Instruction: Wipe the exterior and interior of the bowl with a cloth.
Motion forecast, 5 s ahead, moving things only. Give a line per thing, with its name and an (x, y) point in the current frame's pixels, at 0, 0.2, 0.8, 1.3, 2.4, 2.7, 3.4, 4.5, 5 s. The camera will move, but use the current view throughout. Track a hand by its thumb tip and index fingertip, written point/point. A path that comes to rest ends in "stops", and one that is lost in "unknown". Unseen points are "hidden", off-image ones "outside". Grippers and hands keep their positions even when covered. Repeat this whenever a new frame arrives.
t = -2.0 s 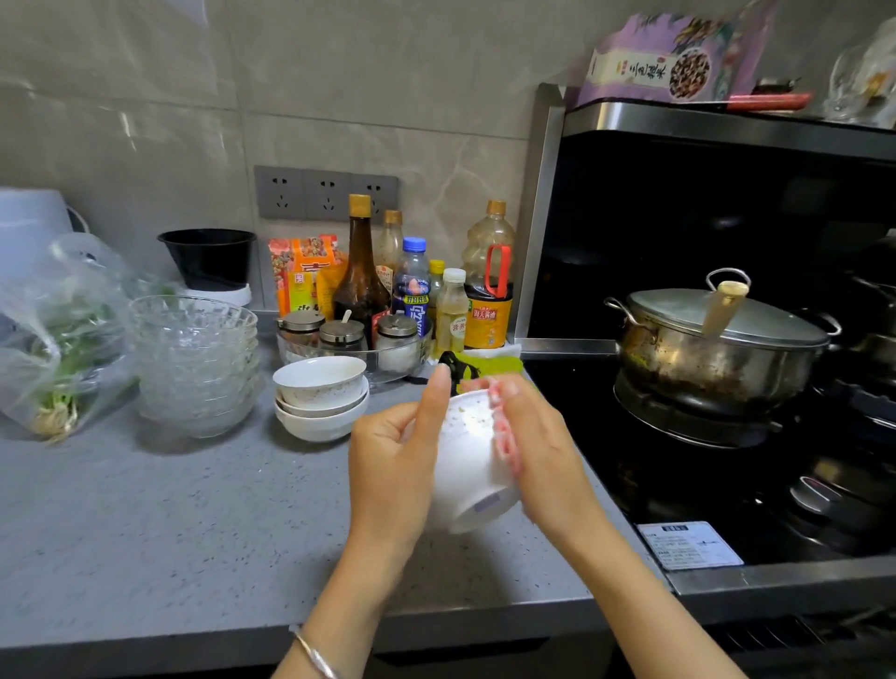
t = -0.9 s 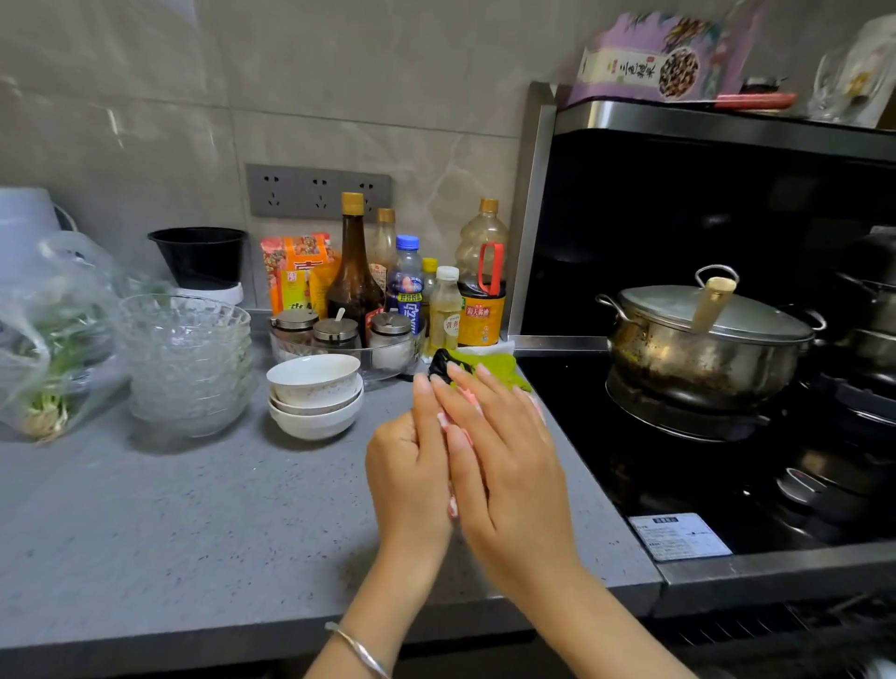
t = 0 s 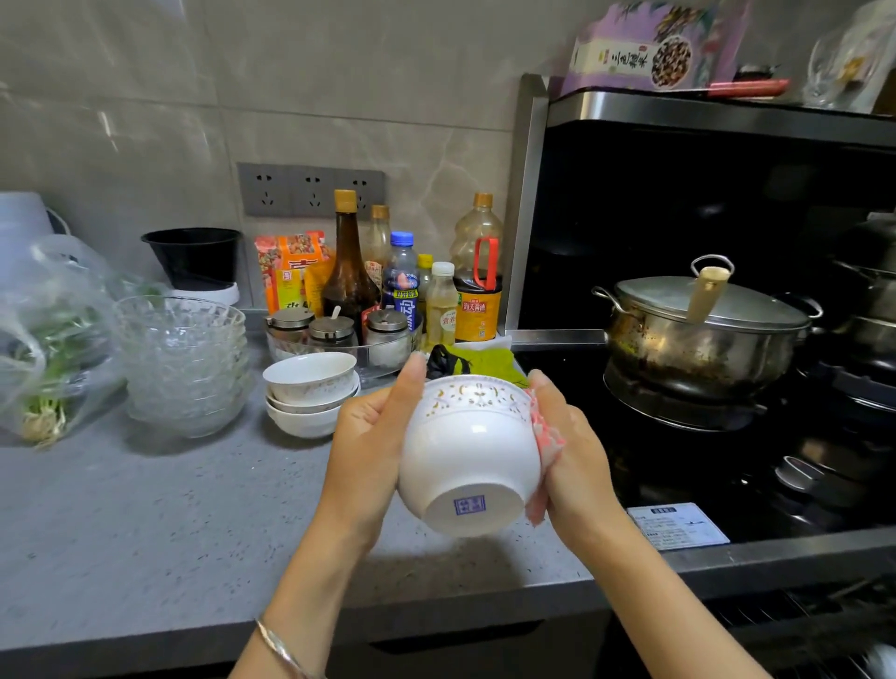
white ceramic bowl with patterned rim: (470, 454) (470, 469) hidden hidden (443, 459) (458, 447) (452, 453) (442, 430) (437, 453)
pink and white striped cloth: (543, 445) (520, 446) (426, 460) (428, 451) (440, 445) (509, 433) (502, 456) (414, 499) (418, 503)
left hand: (422, 373)/(456, 432) (436, 368)/(426, 454) (394, 362)/(430, 440) (402, 359)/(450, 421) (414, 362)/(445, 444) (414, 362)/(452, 410) (431, 387)/(475, 414) (402, 409)/(411, 384) (397, 416)/(411, 394)
right hand: (534, 372)/(502, 449) (500, 365)/(524, 459) (434, 415)/(410, 364) (431, 404)/(411, 355) (449, 402)/(426, 349) (496, 365)/(459, 359) (511, 387)/(495, 470) (425, 532)/(398, 468) (434, 490)/(413, 479)

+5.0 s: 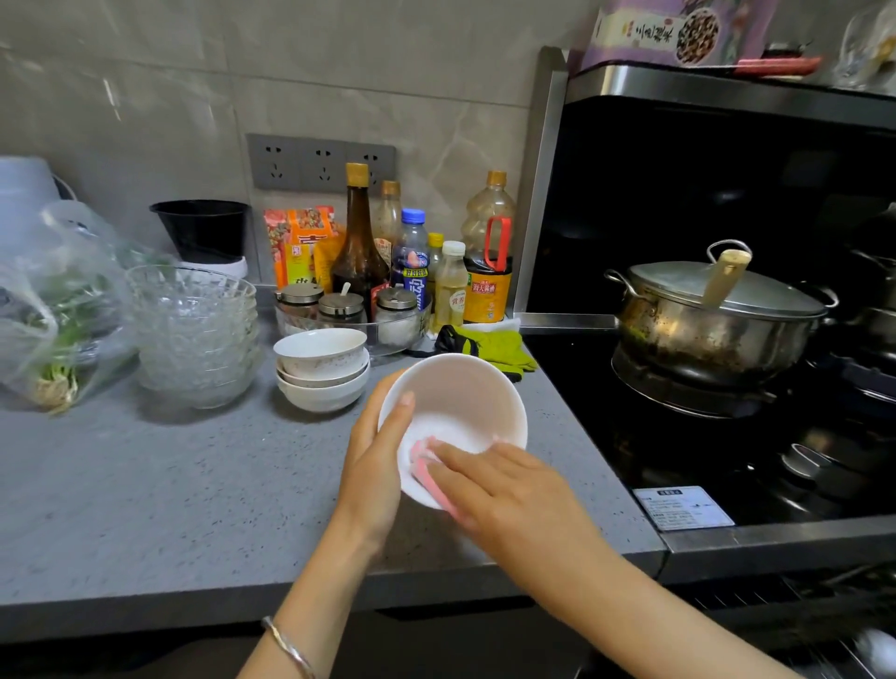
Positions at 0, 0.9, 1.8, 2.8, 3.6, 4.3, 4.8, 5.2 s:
white ceramic bowl with patterned rim: (452, 427) (464, 439) (454, 436) (459, 409) (460, 429) (472, 474) (469, 436) (467, 432)
pink and white striped cloth: (431, 476) (461, 474) (457, 465) (440, 452) (453, 464) (478, 460) (467, 455) (458, 451)
left hand: (412, 390)/(428, 368) (424, 396)/(443, 375) (420, 395)/(436, 373) (432, 406)/(431, 372) (426, 398)/(438, 376) (457, 417)/(482, 420) (439, 396)/(457, 388) (440, 395)/(457, 384)
right hand: (448, 463)/(426, 453) (463, 476)/(451, 466) (457, 464)/(454, 450) (443, 456)/(438, 450) (455, 457)/(446, 461) (518, 478)/(468, 439) (471, 540)/(471, 462) (466, 526)/(457, 440)

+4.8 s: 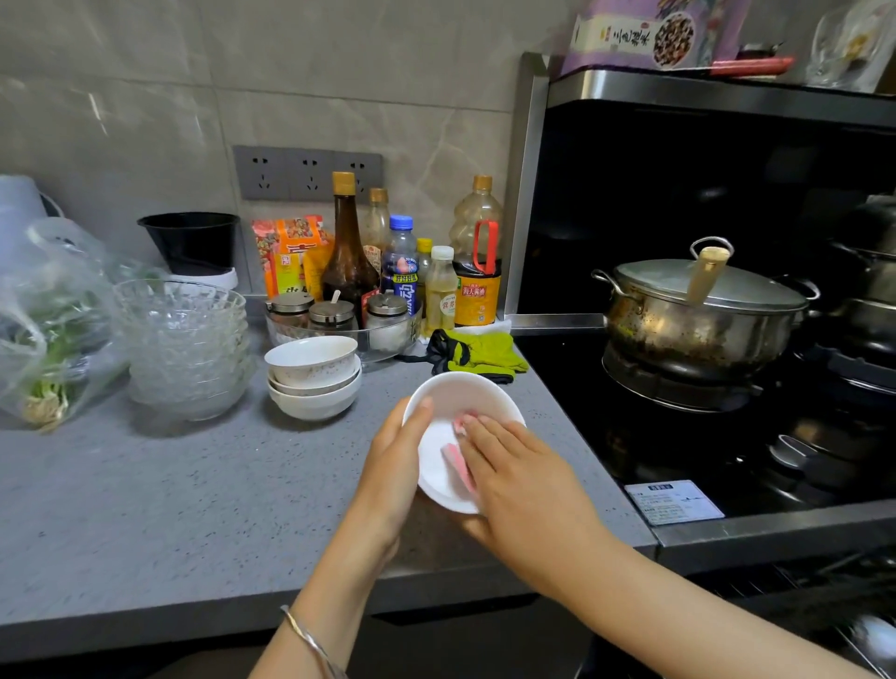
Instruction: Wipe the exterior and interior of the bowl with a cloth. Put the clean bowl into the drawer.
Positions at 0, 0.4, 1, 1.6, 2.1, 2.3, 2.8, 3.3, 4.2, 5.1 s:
white ceramic bowl with patterned rim: (459, 438) (457, 435) (445, 419) (451, 410) (438, 407) (439, 400) (438, 396) (439, 403) (425, 429) (853, 625)
pink and white striped cloth: (459, 458) (450, 454) (512, 431) (539, 394) (509, 363) (464, 387) (463, 386) (464, 396) (539, 472) (534, 479)
left hand: (428, 400)/(447, 391) (429, 399)/(446, 387) (385, 365)/(443, 377) (386, 371)/(444, 370) (381, 364)/(428, 358) (383, 357)/(427, 352) (384, 350)/(434, 351) (385, 361)/(432, 361) (372, 393)/(396, 383) (794, 561)/(814, 567)
right hand: (465, 541)/(463, 464) (460, 527)/(448, 443) (440, 457)/(435, 432) (480, 377)/(464, 390) (521, 341)/(495, 307) (454, 403)/(443, 341) (463, 400)/(453, 336) (464, 406)/(455, 348) (535, 467)/(518, 454) outside/(844, 603)

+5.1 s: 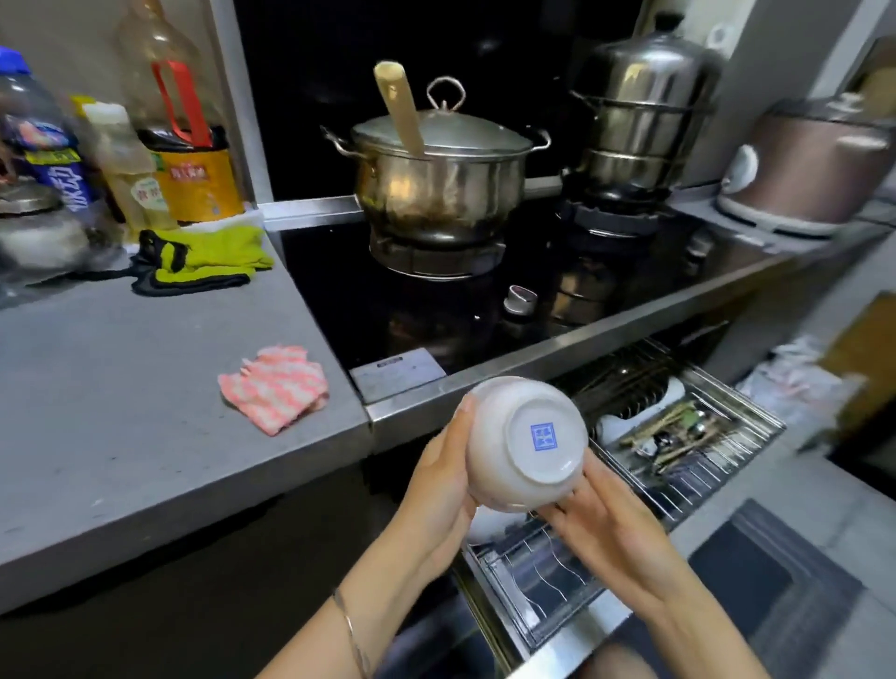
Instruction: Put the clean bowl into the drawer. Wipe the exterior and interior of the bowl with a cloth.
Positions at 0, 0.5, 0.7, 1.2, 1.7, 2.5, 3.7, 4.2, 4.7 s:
white ceramic bowl with patterned rim: (524, 442) (556, 473) (550, 465) (534, 479) (520, 493) (516, 490) (460, 525) (460, 525) hidden
pink and white striped cloth: (274, 388) (274, 388) (274, 388) (274, 388) (274, 388) (274, 388) (291, 383) (302, 370) (82, 366)
left hand: (476, 402)/(507, 400) (514, 509)/(500, 479) (534, 519)/(504, 473) (529, 541)/(500, 500) (521, 546)/(496, 509) (521, 518)/(509, 480) (111, 432)/(188, 360) (110, 427)/(154, 360) outside
right hand: (569, 458)/(525, 424) (565, 456)/(558, 446) (559, 437)/(552, 440) (541, 437)/(534, 447) (520, 473)/(511, 471) (530, 472)/(528, 472) (237, 428)/(237, 378) (266, 387)/(259, 395) outside

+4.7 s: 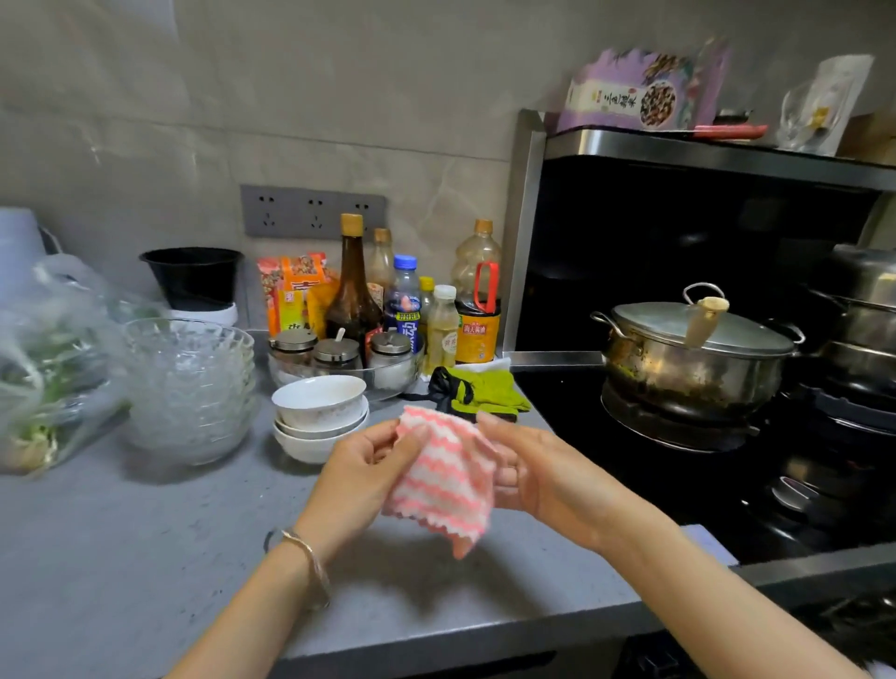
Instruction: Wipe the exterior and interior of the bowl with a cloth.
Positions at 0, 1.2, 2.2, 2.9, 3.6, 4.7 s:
pink and white striped cloth: (444, 476) (415, 471) (557, 407) (513, 421) (485, 438) (476, 448)
white ceramic bowl with patterned rim: (319, 402) (321, 400) (469, 418) (521, 468) (498, 486) (486, 482)
left hand: (425, 429)/(439, 435) (328, 414)/(323, 405) (454, 388)/(465, 395) (469, 404)/(502, 449) (487, 411)/(481, 472) (428, 400)/(456, 470)
right hand: (462, 427)/(449, 442) (372, 450)/(374, 451) (552, 375)/(529, 384) (536, 403)/(515, 383) (500, 403)/(467, 405) (504, 415)/(472, 382)

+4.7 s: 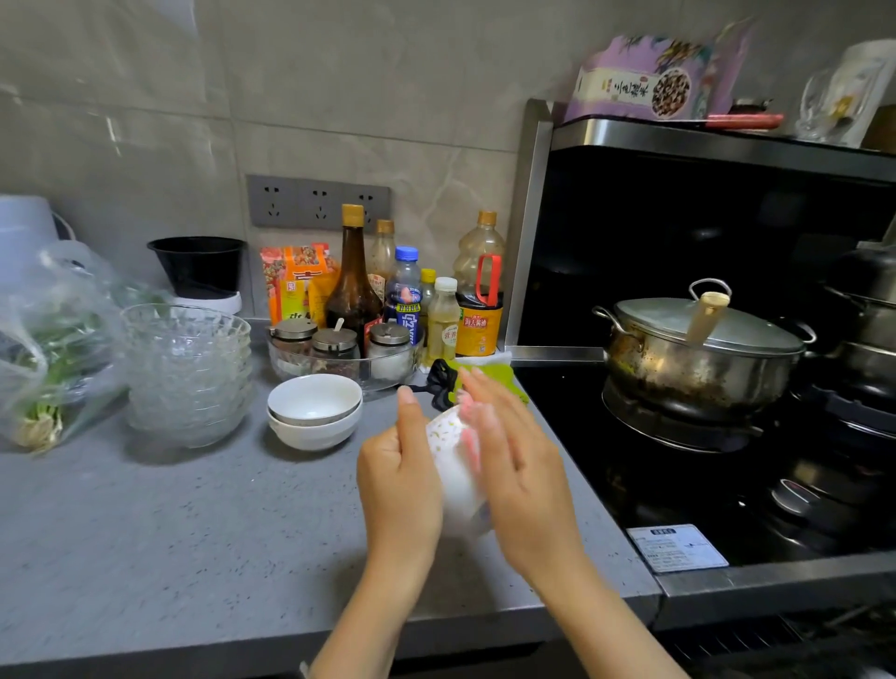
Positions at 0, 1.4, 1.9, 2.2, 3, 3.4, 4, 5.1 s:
pink and white striped cloth: (470, 441) (442, 453) (444, 442) (489, 445) (496, 439) (492, 438) (520, 463) (487, 444)
white ceramic bowl with patterned rim: (459, 472) (429, 467) (426, 468) (439, 482) (458, 472) (455, 472) (458, 483) (452, 479)
left hand: (406, 388)/(433, 459) (385, 389)/(417, 439) (395, 389)/(435, 461) (365, 394)/(401, 430) (408, 378)/(427, 442) (401, 383)/(405, 469) (407, 396)/(431, 439) (389, 389)/(422, 462)
right hand: (482, 405)/(453, 371) (442, 424)/(428, 374) (434, 420)/(422, 373) (472, 384)/(438, 418) (493, 398)/(467, 371) (491, 405)/(465, 362) (509, 389)/(483, 463) (493, 417)/(464, 373)

